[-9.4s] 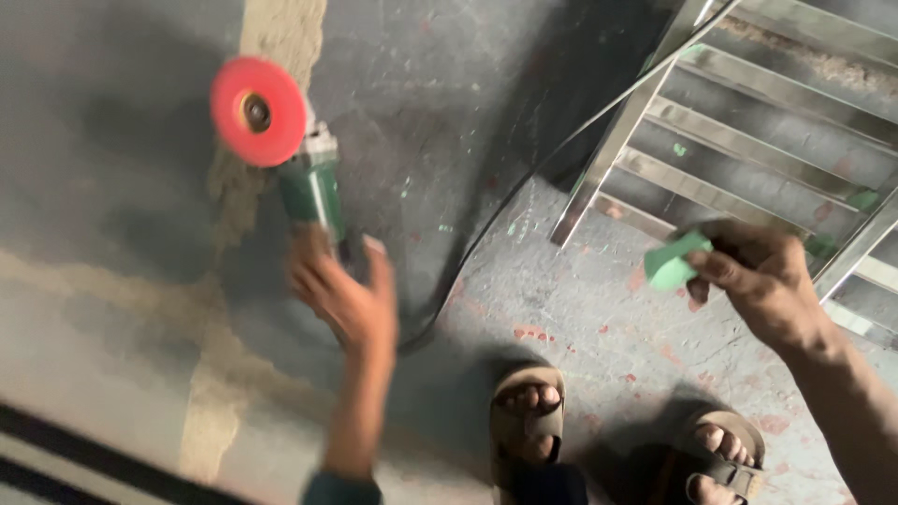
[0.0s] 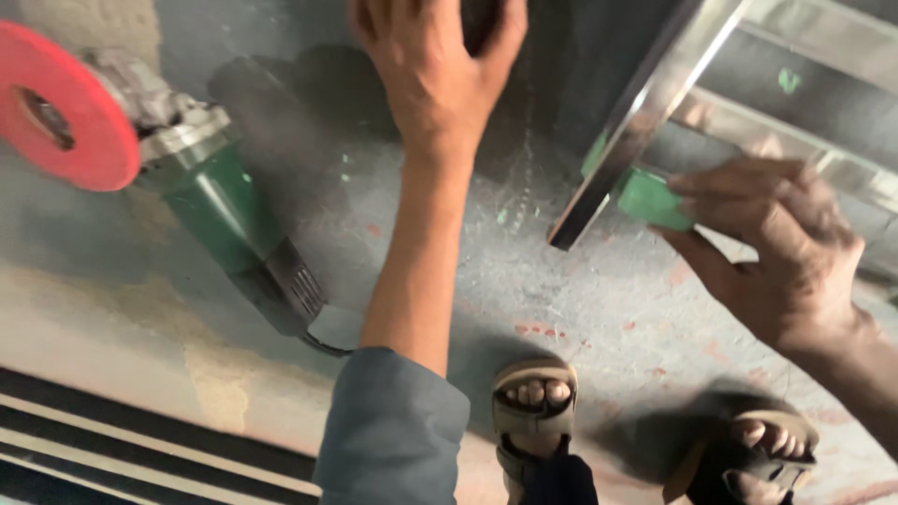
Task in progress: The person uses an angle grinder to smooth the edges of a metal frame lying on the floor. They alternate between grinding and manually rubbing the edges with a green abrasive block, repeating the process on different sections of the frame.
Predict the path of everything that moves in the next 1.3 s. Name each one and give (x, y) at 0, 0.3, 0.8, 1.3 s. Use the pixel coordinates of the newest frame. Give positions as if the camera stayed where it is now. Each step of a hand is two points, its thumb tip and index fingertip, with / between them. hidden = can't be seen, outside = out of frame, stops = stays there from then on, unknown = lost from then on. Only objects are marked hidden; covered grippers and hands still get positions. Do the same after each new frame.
green abrasive block: (654, 201) (626, 205) (620, 208) (628, 204)
right hand: (663, 227)/(691, 212) (628, 230)/(653, 209) (638, 241)/(652, 227) (659, 245)/(658, 217)

